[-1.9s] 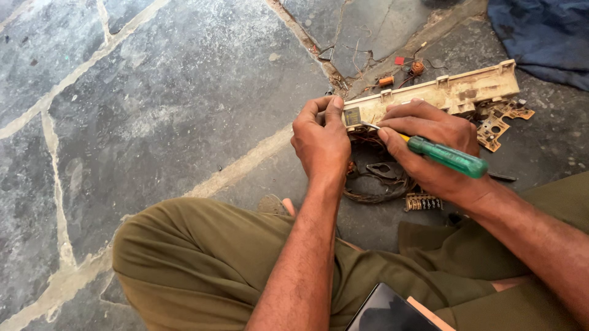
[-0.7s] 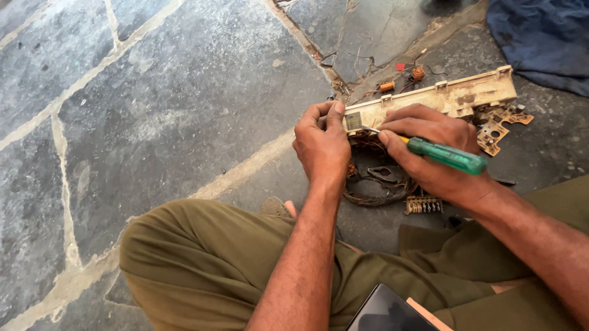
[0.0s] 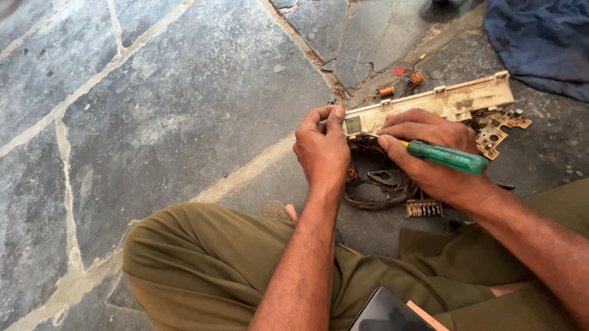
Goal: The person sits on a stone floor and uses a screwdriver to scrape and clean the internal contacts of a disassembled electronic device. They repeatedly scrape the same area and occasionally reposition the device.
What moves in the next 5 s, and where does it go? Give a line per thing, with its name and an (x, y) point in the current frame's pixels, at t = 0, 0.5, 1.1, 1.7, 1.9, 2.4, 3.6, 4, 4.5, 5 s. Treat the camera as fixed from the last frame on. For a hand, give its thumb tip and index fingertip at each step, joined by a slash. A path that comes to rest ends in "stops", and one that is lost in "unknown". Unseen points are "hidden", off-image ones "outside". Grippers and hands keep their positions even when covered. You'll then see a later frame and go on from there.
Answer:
green-handled screwdriver: (429, 153) (424, 157) (427, 154) (426, 150) (429, 150) (431, 149) (428, 150) (424, 152) (415, 157) (420, 156)
left hand: (338, 108)/(336, 112) (336, 108)/(335, 111) (337, 108)/(337, 113) (338, 108)/(329, 104) (341, 132)/(335, 115) (358, 133)/(354, 125) (340, 117)/(334, 114) (341, 114)/(332, 105) (341, 116)/(335, 109) (341, 115)/(336, 111)

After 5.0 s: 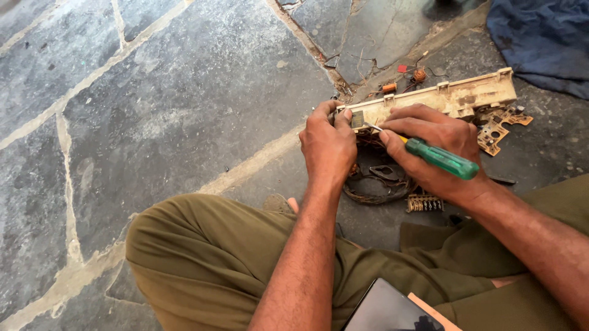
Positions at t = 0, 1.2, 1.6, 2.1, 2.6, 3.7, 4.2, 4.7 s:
green-handled screwdriver: (424, 151) (421, 156) (419, 152) (427, 148) (424, 153) (412, 150) (429, 151) (425, 153)

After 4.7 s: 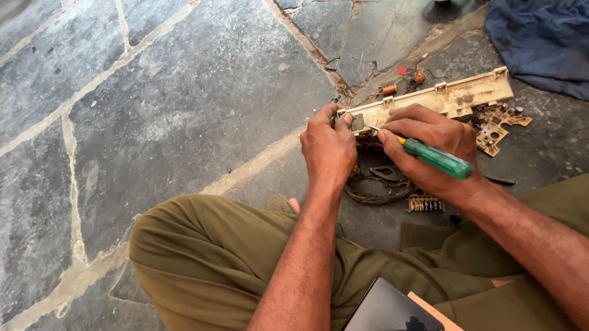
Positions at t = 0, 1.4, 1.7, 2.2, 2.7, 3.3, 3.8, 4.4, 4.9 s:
green-handled screwdriver: (421, 152) (413, 158) (413, 159) (420, 153) (409, 156) (411, 156) (415, 157) (409, 162) (409, 156)

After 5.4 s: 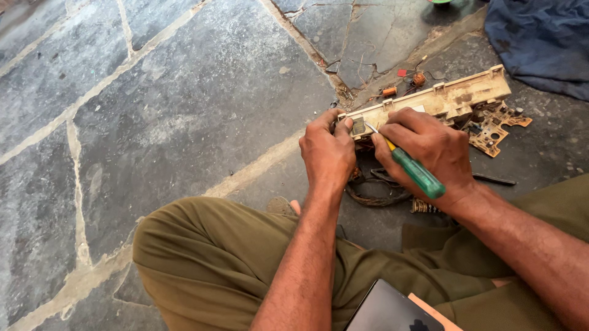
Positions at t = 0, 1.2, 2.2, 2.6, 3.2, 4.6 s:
green-handled screwdriver: (406, 162) (406, 160) (399, 159) (404, 158) (422, 150) (420, 150)
left hand: (347, 120)/(341, 111) (345, 120)/(341, 113) (348, 124)/(341, 115) (345, 119)/(340, 109) (343, 104)/(339, 112) (336, 118)/(323, 108)
right hand: (375, 142)/(382, 132) (376, 141)/(381, 131) (372, 138)/(379, 128) (375, 139)/(381, 132) (381, 130)/(384, 120) (381, 134)/(382, 120)

